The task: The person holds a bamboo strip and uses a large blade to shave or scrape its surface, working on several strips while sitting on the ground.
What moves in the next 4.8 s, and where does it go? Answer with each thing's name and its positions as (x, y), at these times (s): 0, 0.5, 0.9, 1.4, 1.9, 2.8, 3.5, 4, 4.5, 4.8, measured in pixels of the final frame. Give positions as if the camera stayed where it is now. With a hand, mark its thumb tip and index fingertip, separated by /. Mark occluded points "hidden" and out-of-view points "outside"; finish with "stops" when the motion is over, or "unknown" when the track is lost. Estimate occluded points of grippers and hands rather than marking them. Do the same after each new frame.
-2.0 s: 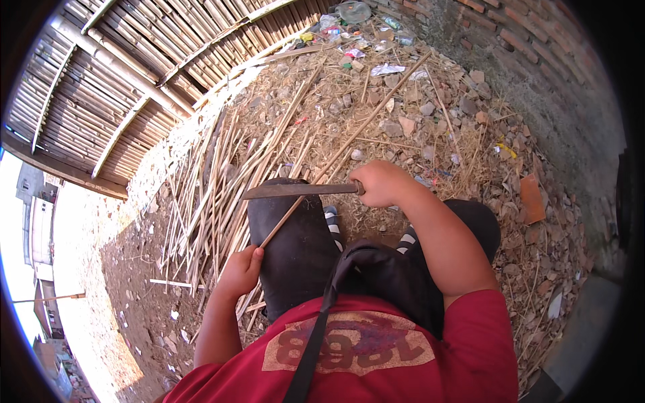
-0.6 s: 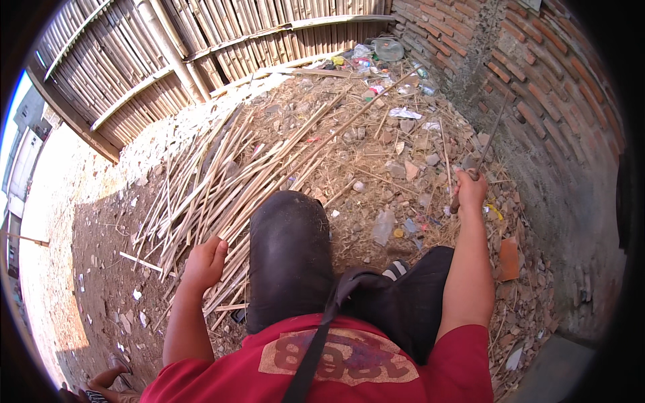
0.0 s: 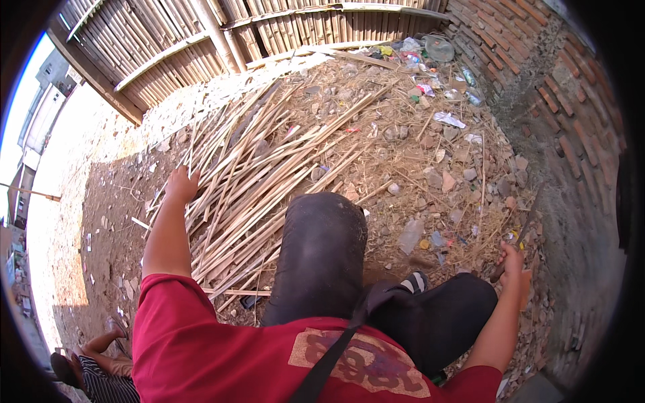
large machete blade: (524, 230) (522, 233) (529, 239) (521, 230) (507, 223) (503, 219) (500, 224) (499, 222) (495, 220) (486, 203)
thin bamboo strip: hidden hidden hidden hidden hidden hidden hidden (276, 190) (270, 172) (287, 157)
left hand: (197, 174)/(184, 169) (263, 229)/(250, 218) (281, 241)/(273, 228) (275, 238)/(262, 229) (271, 218)/(256, 208) (262, 221)/(254, 206) (297, 188)/(287, 177) (285, 194)/(280, 189) (270, 183)/(269, 181) (265, 187)/(260, 183)
right hand: (503, 242)/(503, 245) (503, 249)/(506, 254) (508, 262)/(516, 258) (502, 259)/(511, 255) (495, 257)/(502, 255) (491, 253)/(499, 254) (490, 256)/(497, 254) (489, 253)/(496, 254) (485, 250)/(493, 246) (481, 241)/(491, 232)

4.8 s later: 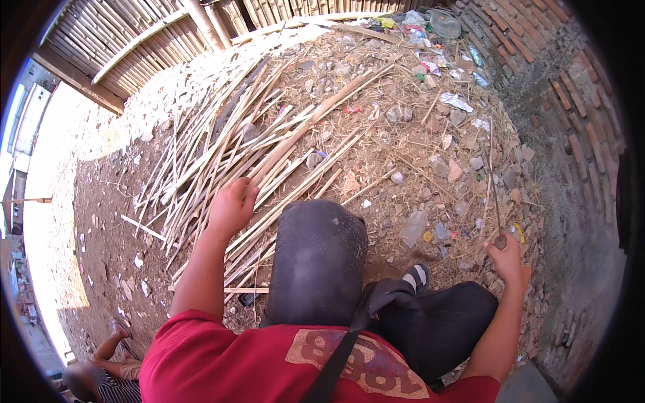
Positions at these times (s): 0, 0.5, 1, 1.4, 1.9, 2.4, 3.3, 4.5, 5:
large machete blade: (497, 207) (447, 156) (502, 180) (484, 153) (393, 193) (405, 178) (387, 193) (434, 184) (377, 201)
thin bamboo strip: (280, 151) (339, 230) (379, 268) (385, 238) (370, 213) (362, 227) (365, 219) (368, 212) (365, 221)
left hand: (257, 188)/(251, 182) (288, 271)/(282, 263) (302, 295)/(290, 280) (266, 296)/(252, 300) (280, 282)/(266, 289) (277, 280)/(260, 287) (275, 271)/(258, 277) (282, 283)/(268, 283) (286, 280)/(270, 284)
right hand: (489, 247)/(499, 236) (432, 240)/(437, 227) (466, 235)/(467, 227) (470, 212)/(481, 192) (420, 239)/(428, 228) (429, 228)/(435, 219) (427, 231)/(431, 220) (435, 228)/(445, 215) (427, 237)/(432, 227)

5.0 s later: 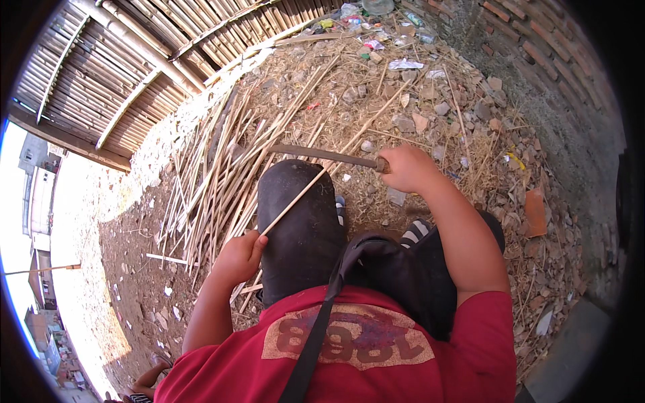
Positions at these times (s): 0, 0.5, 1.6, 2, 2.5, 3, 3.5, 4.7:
large machete blade: (328, 155) (335, 145) (359, 129) (348, 137) (371, 116) (367, 117) (349, 136) (340, 149)
right hand: (387, 173)/(390, 164) (395, 170)/(394, 160) (402, 166)/(402, 157) (399, 167)/(400, 157) (405, 165)/(404, 155) (402, 162)/(405, 156) (408, 161)/(410, 153) (400, 168)/(402, 162)

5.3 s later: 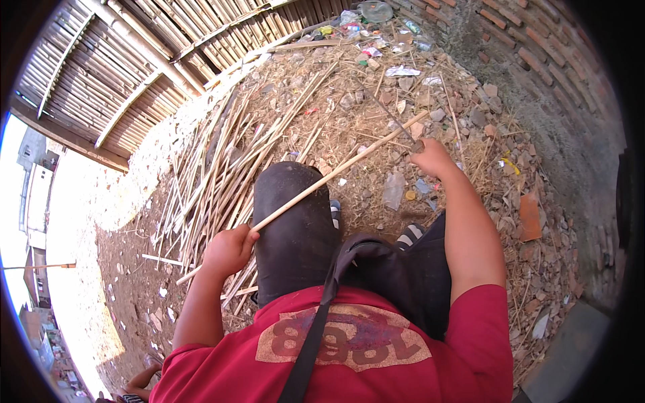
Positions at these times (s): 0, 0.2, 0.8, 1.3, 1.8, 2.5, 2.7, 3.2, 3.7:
large machete blade: (389, 114) (341, 136) (367, 120) (354, 132) (354, 127) (335, 140) (338, 135) (320, 162) (348, 140)
thin bamboo strip: (315, 185) (324, 171) (319, 178) (320, 178) (321, 175) (322, 173) (321, 172) (318, 178) (317, 184)
right hand: (413, 158)/(414, 153) (396, 166)/(396, 157) (403, 165)/(403, 159) (401, 168)/(404, 160) (396, 164)/(400, 152) (379, 175)/(385, 166) (382, 173)/(386, 166) (378, 181)/(380, 175) (384, 178)/(387, 172)

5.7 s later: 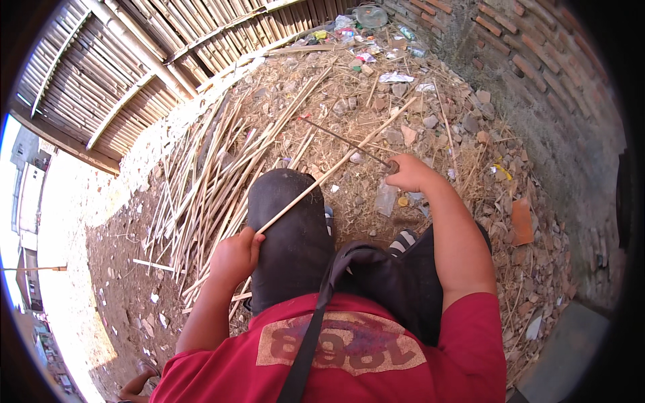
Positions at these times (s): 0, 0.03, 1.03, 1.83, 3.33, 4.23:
large machete blade: (348, 142) (348, 141) (330, 163) (329, 165) (337, 143) (335, 152)

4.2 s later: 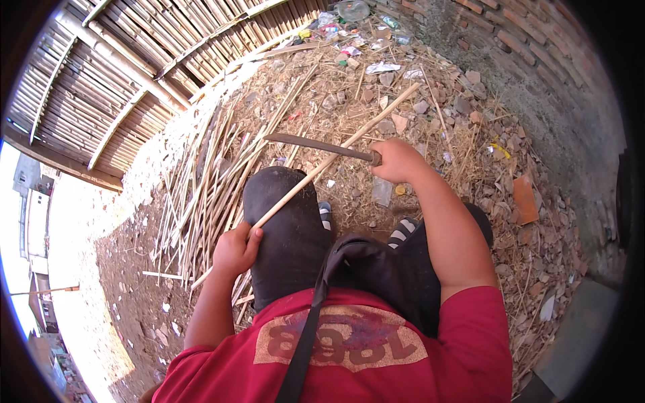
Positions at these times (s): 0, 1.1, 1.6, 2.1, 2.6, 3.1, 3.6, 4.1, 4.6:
large machete blade: (324, 146) (339, 130) (356, 99) (376, 85) (321, 142) (311, 166) (348, 120) (316, 146) (308, 168)
thin bamboo strip: (312, 175) (306, 186) (314, 172) (328, 173) (323, 164) (323, 176) (314, 173) stops
left hand: (260, 230)/(247, 239) (254, 226)/(242, 235) (256, 229)/(247, 236) (246, 252)/(233, 257) (256, 243)/(244, 255) (255, 240)/(246, 251) stops
right hand: (378, 165)/(381, 160) (382, 165)/(384, 158) (370, 156)/(373, 155) (372, 142)/(372, 139) (369, 171)/(376, 161) (368, 182)/(370, 172) (382, 167)/(384, 161) (369, 176)/(372, 169) (364, 185)/(365, 175)

